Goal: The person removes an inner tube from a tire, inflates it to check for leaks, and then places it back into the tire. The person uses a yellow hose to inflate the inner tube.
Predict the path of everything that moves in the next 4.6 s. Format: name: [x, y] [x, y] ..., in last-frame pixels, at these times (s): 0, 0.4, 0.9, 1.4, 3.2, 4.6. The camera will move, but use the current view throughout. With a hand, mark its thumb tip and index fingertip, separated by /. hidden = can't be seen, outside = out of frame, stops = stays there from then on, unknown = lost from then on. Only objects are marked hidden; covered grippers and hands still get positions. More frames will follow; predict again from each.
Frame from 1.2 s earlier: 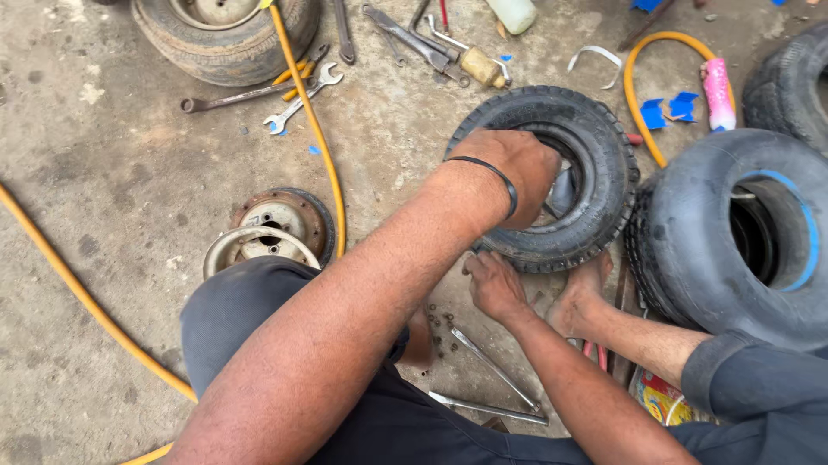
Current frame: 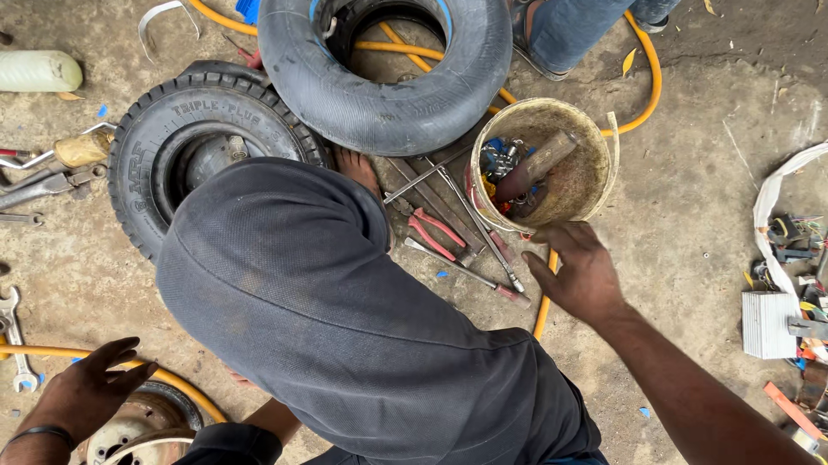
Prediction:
red-handled screwdriver: [468, 273] [468, 273] [468, 273] [468, 273] hidden [197, 85]
left hand: [157, 366]/[133, 342] [190, 322]/[164, 294] [202, 323]/[179, 293] [197, 309]/[167, 276] [159, 341]/[134, 305] [136, 321]/[131, 290]
right hand: [524, 263]/[534, 242] [530, 228]/[539, 228] [512, 241]/[530, 242] [510, 307]/[511, 292] [547, 192]/[555, 175] [264, 134]/[260, 106]

